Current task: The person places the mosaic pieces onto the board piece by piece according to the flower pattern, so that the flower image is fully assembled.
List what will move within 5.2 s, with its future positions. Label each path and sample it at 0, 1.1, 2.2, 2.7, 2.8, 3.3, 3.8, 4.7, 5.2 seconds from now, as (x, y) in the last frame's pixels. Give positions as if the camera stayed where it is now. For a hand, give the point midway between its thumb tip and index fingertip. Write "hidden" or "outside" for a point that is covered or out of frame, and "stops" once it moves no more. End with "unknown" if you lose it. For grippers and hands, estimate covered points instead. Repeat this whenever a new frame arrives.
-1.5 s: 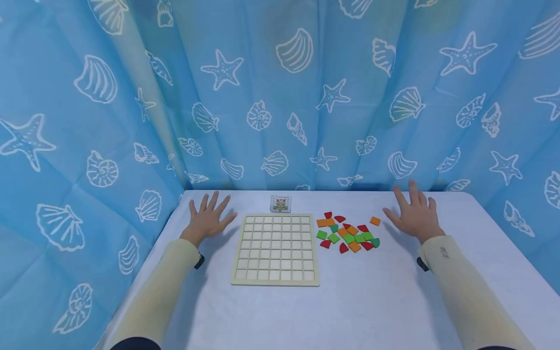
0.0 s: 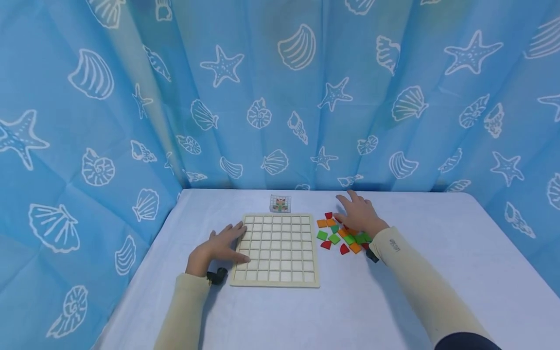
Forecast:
red quarter-circle tile: hidden (340, 215) (313, 214) (309, 214) (308, 214) (299, 220) (288, 226) stops
right hand: (338, 205) (339, 219) (315, 213) (307, 213) (307, 215) (301, 216) (292, 220) stops

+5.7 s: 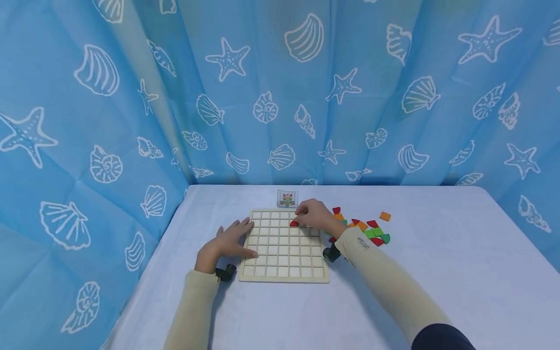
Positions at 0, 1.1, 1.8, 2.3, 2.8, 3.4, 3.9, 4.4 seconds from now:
right hand: (299, 216) (362, 204) (374, 213) (360, 217) (353, 217) stops

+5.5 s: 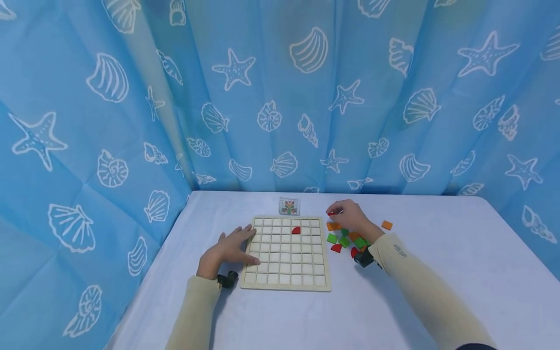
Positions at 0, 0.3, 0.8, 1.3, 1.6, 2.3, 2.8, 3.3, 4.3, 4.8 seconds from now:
red triangle tile: (332, 213) (319, 212) (294, 216) (285, 225) stops
right hand: (331, 212) (318, 211) (296, 218) (288, 223) (288, 225) (287, 225) (287, 227) (287, 227) (296, 220) (318, 216)

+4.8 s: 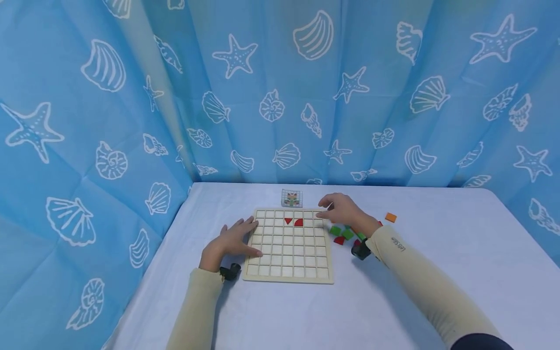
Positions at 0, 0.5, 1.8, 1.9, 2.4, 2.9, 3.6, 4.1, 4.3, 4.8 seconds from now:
red quarter-circle tile: (339, 240) (339, 240) (339, 240) (339, 240) (339, 241) (340, 237) (332, 227) (328, 231) stops
right hand: (320, 209) (332, 207) (340, 238) (339, 241) (338, 242) (336, 239) (326, 229) (322, 233) (321, 232) (323, 226)

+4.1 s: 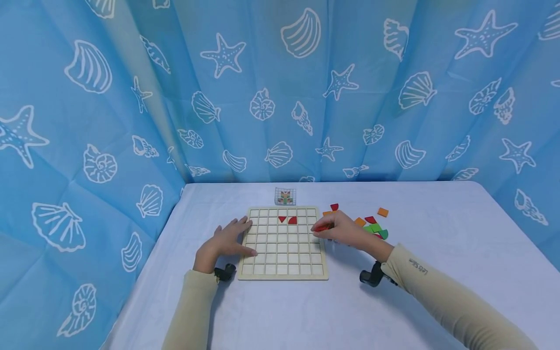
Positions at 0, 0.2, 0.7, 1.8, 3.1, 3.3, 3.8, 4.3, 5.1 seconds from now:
red quarter-circle tile: (321, 227) (322, 226) (321, 226) (289, 209) (272, 221) stops
right hand: (315, 230) (314, 229) (317, 223) (290, 207) (275, 218) (278, 213) (284, 217) (284, 215) (322, 212)

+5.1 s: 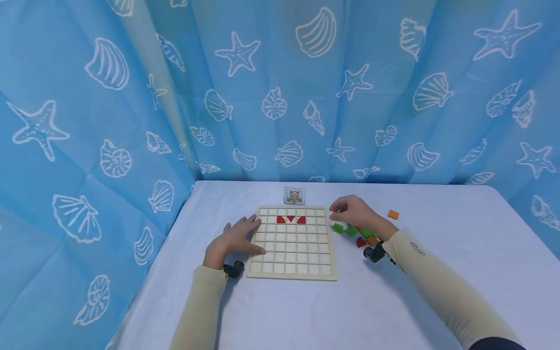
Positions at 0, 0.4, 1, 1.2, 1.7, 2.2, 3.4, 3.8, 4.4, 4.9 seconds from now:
orange square tile: (393, 214) (393, 214) (393, 214) (393, 214) (395, 214) (396, 213) (394, 202) (384, 199) (360, 196) (340, 198)
right hand: (331, 213) (348, 212) (383, 205) (392, 207) (390, 210) (392, 212) (388, 205) (378, 200) (357, 197) (338, 199)

